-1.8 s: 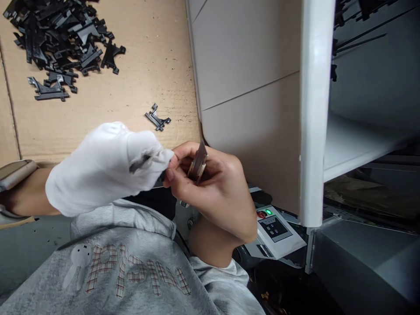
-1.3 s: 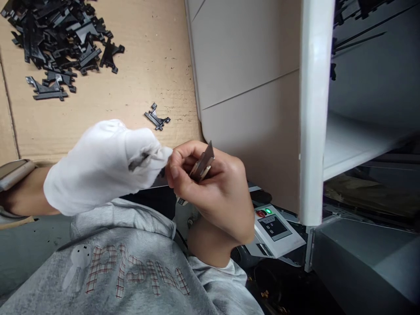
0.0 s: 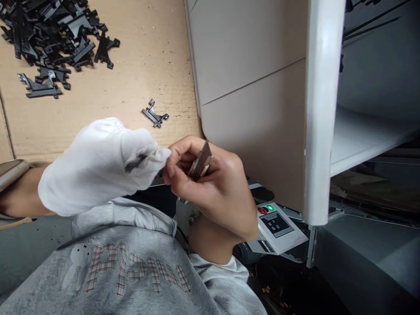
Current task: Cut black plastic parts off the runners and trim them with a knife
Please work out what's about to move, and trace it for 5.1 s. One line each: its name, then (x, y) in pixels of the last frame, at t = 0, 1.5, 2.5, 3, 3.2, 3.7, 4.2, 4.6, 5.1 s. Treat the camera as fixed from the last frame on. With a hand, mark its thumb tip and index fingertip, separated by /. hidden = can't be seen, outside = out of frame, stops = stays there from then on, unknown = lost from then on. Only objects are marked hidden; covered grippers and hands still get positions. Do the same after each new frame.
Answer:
utility knife: (199, 164) (201, 162) (184, 175) (170, 181) (170, 181) (169, 184) stops
left hand: (132, 148)/(121, 164) (159, 149)/(154, 153) (164, 147)/(155, 171) (164, 145)/(152, 171) (165, 147)/(154, 169) (162, 147)/(153, 173) (158, 149)/(154, 174) (166, 151)/(156, 173) (166, 150)/(158, 172)
right hand: (162, 178)/(173, 174) (156, 175)/(172, 172) (178, 183)/(180, 180) (158, 188)/(169, 174) (157, 191)/(173, 179) (158, 192)/(172, 182) (157, 190)/(170, 182) (157, 193)/(169, 181) (157, 194)/(168, 181)

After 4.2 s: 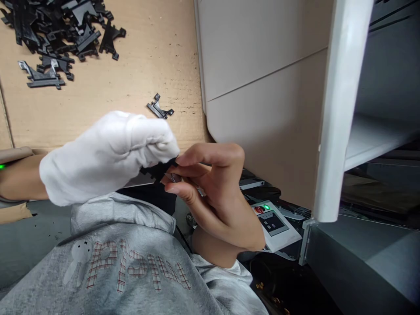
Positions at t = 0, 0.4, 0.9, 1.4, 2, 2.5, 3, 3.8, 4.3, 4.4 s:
utility knife: (175, 179) (176, 180) (174, 180) (177, 179) (183, 179) (214, 167) (216, 170) (196, 161) (188, 172) (186, 172)
black plastic part: (161, 170) (161, 170) (159, 170) (161, 170) (166, 166) (180, 158) (179, 146) (178, 146) (180, 137) hidden
left hand: (165, 144)/(160, 170) (172, 146)/(162, 169) (172, 146)/(164, 168) (173, 142)/(155, 165) (167, 137)/(133, 160) unknown
right hand: (162, 186)/(179, 177) (162, 189)/(178, 176) (161, 190)/(177, 176) (161, 189)/(173, 170) (174, 188)/(184, 167) (175, 157)/(184, 170) (235, 157)/(204, 145) (175, 169)/(192, 137) (165, 178)/(198, 143) (164, 179)/(199, 149)

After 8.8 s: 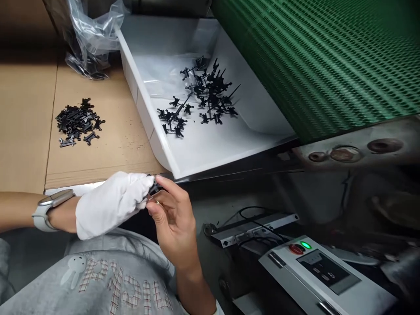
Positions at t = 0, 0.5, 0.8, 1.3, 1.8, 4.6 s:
utility knife: (155, 201) (151, 190) (151, 188) (149, 189) (150, 191) (151, 186)
black plastic part: (154, 187) (149, 182) (149, 184) (148, 181) (148, 185) (148, 179)
left hand: (146, 190)/(152, 197) (149, 178)/(135, 192) (144, 176)/(132, 191) (140, 177)/(131, 193) (140, 184)/(130, 194) (154, 168)/(130, 187)

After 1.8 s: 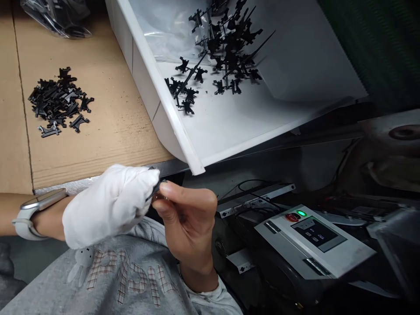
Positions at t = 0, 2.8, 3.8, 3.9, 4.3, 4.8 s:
utility knife: (159, 196) (161, 191) (184, 191) (183, 193) (191, 196) (198, 197)
black plastic part: (156, 186) (157, 180) (166, 183) (166, 183) (167, 175) (172, 153)
left hand: (144, 182)/(133, 198) (163, 162)/(132, 190) (178, 188)/(171, 183) (177, 187)/(169, 182) (148, 158)/(133, 198) (163, 158)/(149, 172)
right hand: (142, 205)/(159, 187) (139, 202)/(156, 181) (155, 203)/(159, 183) (154, 209)/(157, 182) (165, 195)/(164, 175) (210, 171)/(179, 172)

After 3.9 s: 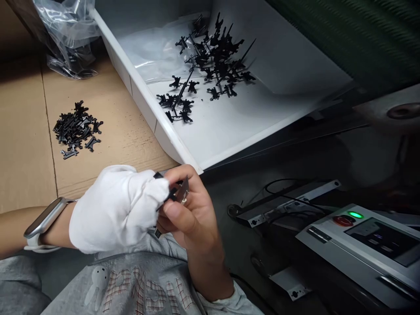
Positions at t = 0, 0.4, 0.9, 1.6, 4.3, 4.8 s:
utility knife: (181, 193) (188, 195) (190, 194) (186, 200) (201, 198) (195, 208)
black plastic part: (165, 186) (163, 178) (166, 162) (168, 182) (162, 189) (165, 189)
left hand: (180, 192)/(174, 188) (147, 167)/(139, 202) (161, 166)/(151, 179) (161, 198)/(165, 200) (113, 210)/(143, 192) (118, 215)/(143, 200)
right hand: (157, 208)/(159, 187) (166, 196)/(164, 180) (192, 171)/(175, 176) (169, 202)/(180, 173) (183, 201)/(184, 180) (174, 208)/(177, 190)

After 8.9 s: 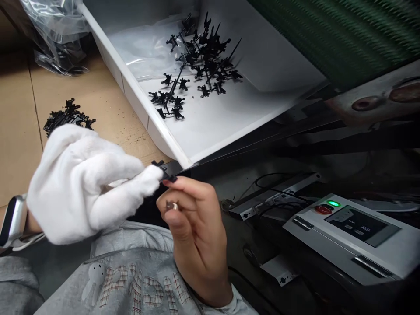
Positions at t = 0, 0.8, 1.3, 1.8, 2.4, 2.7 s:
utility knife: (172, 206) (150, 210) (154, 212) (163, 205) (148, 197) (145, 209)
black plastic part: (163, 171) (155, 179) (157, 179) (159, 180) (62, 117) hidden
left hand: (164, 168)/(120, 187) (154, 169)/(118, 190) unknown
right hand: (159, 209)/(157, 180) (129, 219)/(137, 195) (137, 214)/(143, 190) (147, 204)/(150, 189) (139, 198)/(134, 186) (139, 210)/(131, 206)

